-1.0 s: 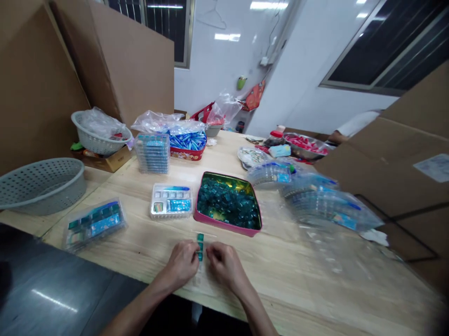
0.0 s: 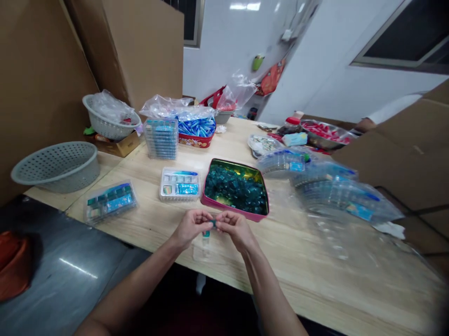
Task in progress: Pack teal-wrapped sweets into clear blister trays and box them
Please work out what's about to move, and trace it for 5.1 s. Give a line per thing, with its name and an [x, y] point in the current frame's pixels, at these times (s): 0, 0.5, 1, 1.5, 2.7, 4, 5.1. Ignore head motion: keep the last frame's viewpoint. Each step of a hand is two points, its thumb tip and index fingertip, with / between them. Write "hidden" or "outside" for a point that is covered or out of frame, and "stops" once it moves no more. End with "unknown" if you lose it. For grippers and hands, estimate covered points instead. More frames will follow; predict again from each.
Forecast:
teal-wrapped sweet: [213, 223] [207, 240] stops
teal-wrapped sweet: hidden hidden hidden hidden hidden [218, 219] [205, 251]
left hand: [214, 225]/[214, 221] [206, 244]/[207, 246] [201, 240]/[208, 243] [203, 239]/[208, 245] [206, 228]/[209, 233] [213, 224]/[214, 215] [203, 247]/[205, 255]
right hand: [214, 224]/[216, 220] [214, 244]/[211, 244] [213, 241]/[209, 241] [219, 224]/[217, 232] [229, 200]/[222, 198] [223, 217]/[222, 218] [210, 253]/[206, 261]

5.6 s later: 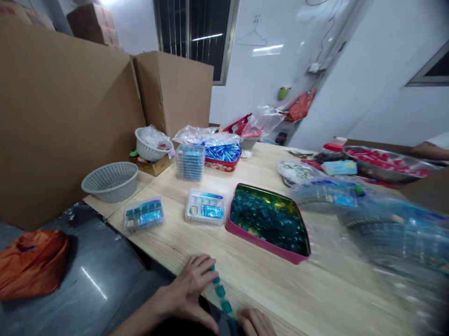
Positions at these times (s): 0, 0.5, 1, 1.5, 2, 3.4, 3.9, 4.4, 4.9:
clear blister tray: [222, 296] [224, 258] [206, 207] [206, 206] [169, 196] hidden hidden [153, 208] [153, 208]
clear blister tray: hidden hidden hidden hidden hidden [238, 261] [256, 274] [244, 273] [234, 270]
clear blister tray: hidden hidden hidden hidden hidden hidden [371, 309] [329, 317] [288, 291]
clear box with blue items: [206, 205] [206, 205] [206, 205] [206, 207] [171, 201] hidden hidden [150, 213] [150, 213]
teal-wrapped sweet: [220, 291] [225, 250] [209, 200] [207, 199] [173, 193] hidden hidden hidden hidden
teal-wrapped sweet: [226, 306] [236, 255] [216, 202] [214, 199] [180, 191] hidden hidden hidden hidden
teal-wrapped sweet: [233, 324] [249, 262] [223, 202] [221, 200] [187, 191] hidden hidden hidden hidden
left hand: [215, 327]/[221, 276] [198, 243]/[203, 239] [190, 197]/[193, 190] [190, 197]/[191, 195] [154, 194]/[154, 189] [230, 262]/[232, 244] outside/[315, 308] [257, 318]/[263, 290] [245, 319]/[255, 287]

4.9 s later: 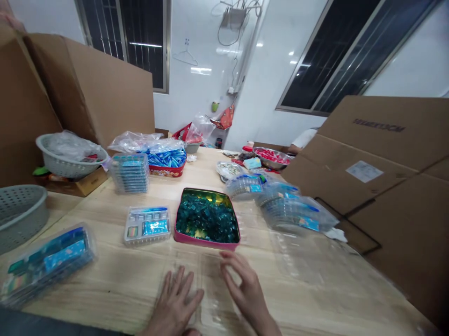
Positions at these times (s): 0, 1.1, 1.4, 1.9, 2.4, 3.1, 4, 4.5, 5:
clear blister tray: [181, 285] [161, 289] stops
clear blister tray: [219, 291] [197, 301] stops
teal-wrapped sweet: hidden [182, 252] [179, 256] [179, 258] [176, 257] [171, 255] stops
teal-wrapped sweet: hidden hidden hidden hidden hidden [183, 273] [178, 269] [175, 266] hidden
left hand: [196, 333]/[202, 292] [186, 253]/[184, 251] [180, 257]/[181, 255] [176, 254]/[180, 263] [180, 253]/[181, 262] [184, 274]/[183, 274] [175, 264]/[177, 274] [172, 259]/[174, 267] [178, 264]/[178, 257]
right hand: [225, 267]/[219, 265] [186, 252]/[187, 248] [179, 255]/[182, 259] [191, 243]/[187, 246] [199, 226]/[195, 228] [182, 273]/[185, 272] [186, 257]/[182, 261] [197, 232]/[192, 232] [178, 265]/[182, 260]

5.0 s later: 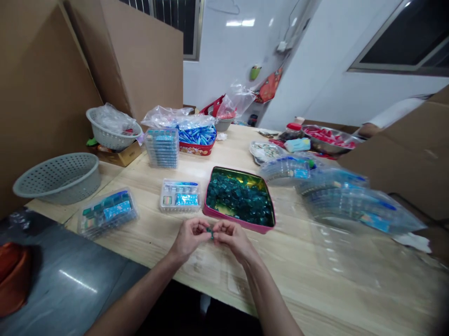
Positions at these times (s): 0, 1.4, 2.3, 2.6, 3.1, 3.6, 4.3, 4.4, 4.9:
clear blister tray: [206, 256] [206, 256] [206, 256] [206, 256] [206, 256] [206, 256] [206, 256] [206, 256] [183, 267]
teal-wrapped sweet: [205, 225] [205, 225] [205, 225] [205, 225] [205, 225] [205, 225] [205, 225] [205, 225] [180, 237]
teal-wrapped sweet: hidden hidden [203, 232] [203, 232] [203, 232] [203, 232] [203, 232] [203, 232] [184, 246]
teal-wrapped sweet: [210, 231] [202, 242] [202, 242] [202, 242] [202, 242] [202, 242] [202, 242] [202, 242] [187, 258]
teal-wrapped sweet: hidden [213, 225] [202, 254] [204, 251] [200, 250] [200, 250] [200, 250] [200, 250] [191, 270]
teal-wrapped sweet: hidden hidden hidden hidden [213, 212] [206, 242] [199, 260] [199, 261] [194, 286]
left hand: [210, 234]/[210, 228] [212, 223]/[211, 223] [199, 249]/[201, 259] [200, 247]/[204, 255] [207, 227]/[209, 233] [205, 243]/[200, 240] [194, 258]/[200, 261] [194, 257]/[200, 262] [185, 258]/[190, 255]
right hand: [211, 235]/[214, 232] [214, 226]/[215, 224] [211, 248]/[209, 251] [216, 204]/[216, 205] [215, 214]/[212, 213] [210, 244]/[207, 240] [204, 257]/[204, 265] [205, 257]/[202, 263] [196, 292]/[189, 281]

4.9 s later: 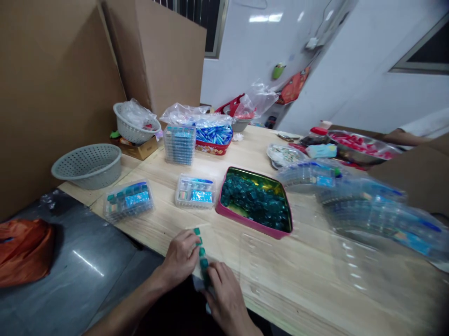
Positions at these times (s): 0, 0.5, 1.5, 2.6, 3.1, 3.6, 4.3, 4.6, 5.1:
clear blister tray: [204, 257] [212, 253] [197, 192] [127, 195] stops
clear blister tray: [257, 269] [257, 269] [257, 269] [257, 269] [257, 269] [265, 271] [241, 270] [238, 269] [237, 265]
clear box with blue items: [196, 191] [196, 191] [197, 193] [128, 199] stops
teal-wrapped sweet: [197, 231] [198, 235] [183, 184] hidden hidden hidden hidden hidden hidden
teal-wrapped sweet: [199, 240] [204, 240] [190, 184] hidden hidden hidden hidden hidden hidden
teal-wrapped sweet: [202, 251] [212, 247] [197, 185] hidden hidden hidden hidden hidden hidden
teal-wrapped sweet: [204, 263] [220, 254] [204, 186] hidden hidden hidden hidden hidden hidden
teal-wrapped sweet: [207, 278] [230, 262] [210, 187] hidden hidden hidden hidden hidden hidden
teal-wrapped sweet: hidden hidden hidden hidden hidden [289, 211] [251, 237] [239, 235] [237, 232]
left hand: [199, 251]/[204, 249] [194, 241]/[204, 233] [182, 183]/[182, 179] [104, 193]/[104, 190] [171, 219]/[171, 211] [271, 309]/[271, 275] [228, 300]/[238, 265] stops

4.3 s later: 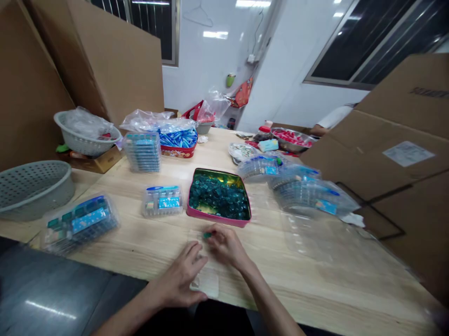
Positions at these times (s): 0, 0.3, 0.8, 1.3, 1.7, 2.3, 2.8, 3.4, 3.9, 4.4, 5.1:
clear blister tray: [206, 268] [203, 268] [202, 265] [204, 263] [199, 259] stops
teal-wrapped sweet: [207, 234] [198, 235] [196, 233] stops
teal-wrapped sweet: hidden hidden hidden hidden [209, 228] [201, 244] [200, 243] [199, 241] stops
teal-wrapped sweet: hidden hidden hidden hidden hidden hidden hidden [204, 239] [198, 250] [195, 246] [192, 248]
left hand: [202, 301]/[209, 263] [203, 304]/[208, 265] [202, 301]/[209, 265] [203, 303]/[209, 264] [202, 237]/[204, 230] [197, 241]/[201, 246] [197, 238]/[201, 244] [207, 235]/[205, 233] [195, 248]/[197, 252] [193, 246]/[196, 250] [197, 232]/[199, 228]
right hand: [211, 236]/[207, 233] [206, 238]/[199, 235] [202, 238]/[196, 238] [230, 213]/[229, 213] [214, 228]/[215, 225] [208, 245]/[205, 248] [232, 214]/[229, 214] [206, 240]/[208, 240] [204, 249]/[202, 251] [218, 211]/[214, 211] [205, 227]/[208, 225]

